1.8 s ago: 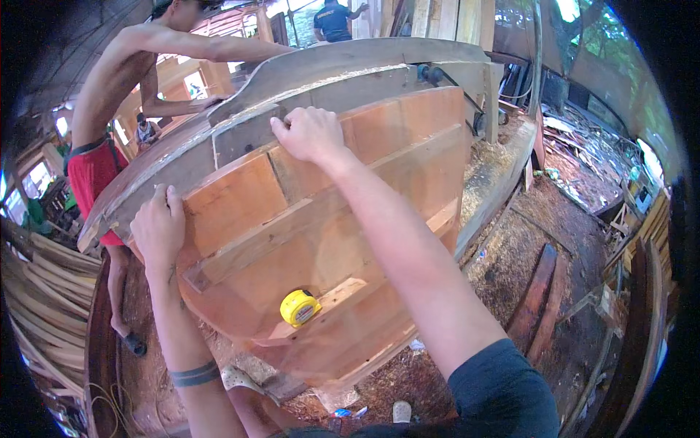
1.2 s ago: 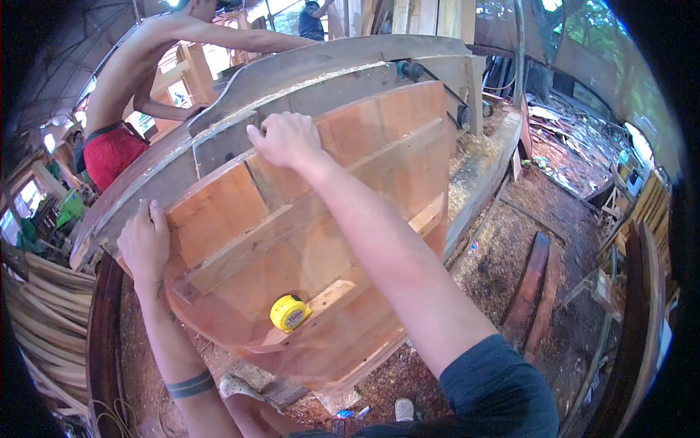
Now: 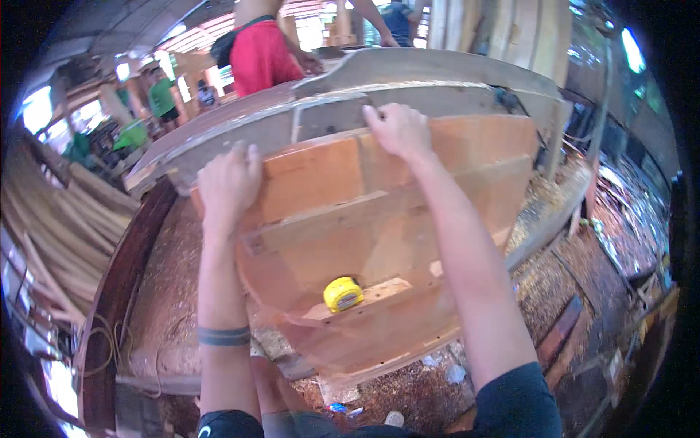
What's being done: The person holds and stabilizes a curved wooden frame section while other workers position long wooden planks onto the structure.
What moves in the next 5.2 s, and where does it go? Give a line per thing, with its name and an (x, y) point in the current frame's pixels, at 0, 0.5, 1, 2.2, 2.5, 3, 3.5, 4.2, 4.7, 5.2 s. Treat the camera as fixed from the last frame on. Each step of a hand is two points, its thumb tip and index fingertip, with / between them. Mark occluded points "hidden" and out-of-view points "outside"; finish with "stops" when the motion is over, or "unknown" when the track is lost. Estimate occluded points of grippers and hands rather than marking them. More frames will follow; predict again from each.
left hand: (252, 147)/(242, 154) (254, 147)/(248, 157) (257, 147)/(249, 159) (260, 145)/(252, 159) stops
right hand: (366, 110)/(381, 122) (371, 109)/(384, 123) (373, 108)/(386, 124) (381, 108)/(388, 120) (382, 108)/(389, 119) (386, 107)/(391, 119) stops

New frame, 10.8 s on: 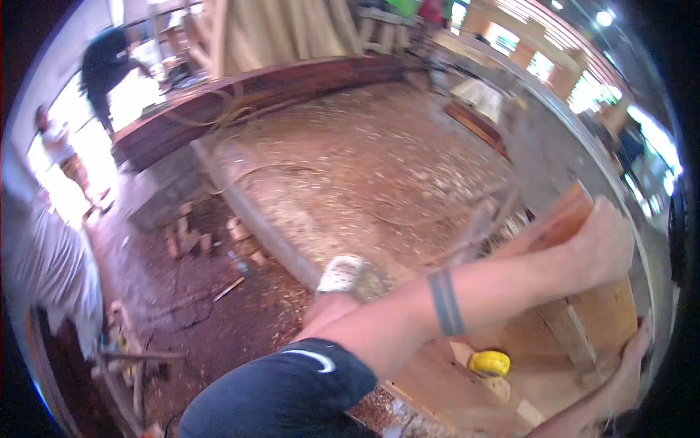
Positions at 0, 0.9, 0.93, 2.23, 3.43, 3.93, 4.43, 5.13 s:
curved wooden frame panel: (530, 345) (545, 317) (545, 318) (537, 359) (553, 343) (549, 344) (546, 352) (549, 358)
left hand: (613, 262)/(608, 257) (626, 269)/(625, 251) (626, 269)/(625, 250) (622, 284)/(620, 259) (623, 244)/(602, 230) (623, 242)/(601, 231) (621, 237)/(598, 223) (619, 234)/(599, 221)

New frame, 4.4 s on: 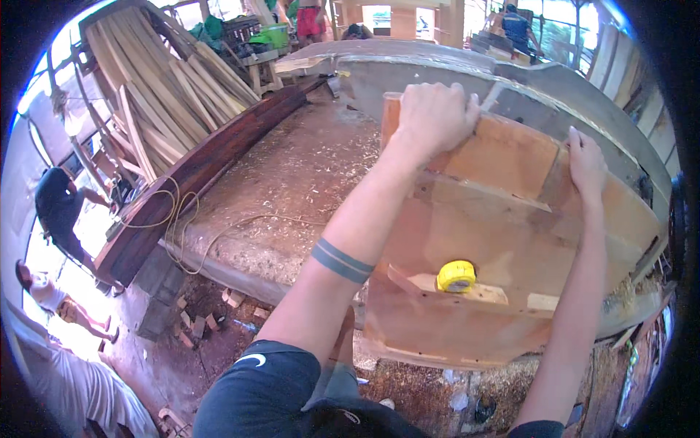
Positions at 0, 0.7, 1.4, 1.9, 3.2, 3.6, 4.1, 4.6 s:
curved wooden frame panel: (498, 235) (503, 238) (504, 245) (504, 257) (504, 244) stops

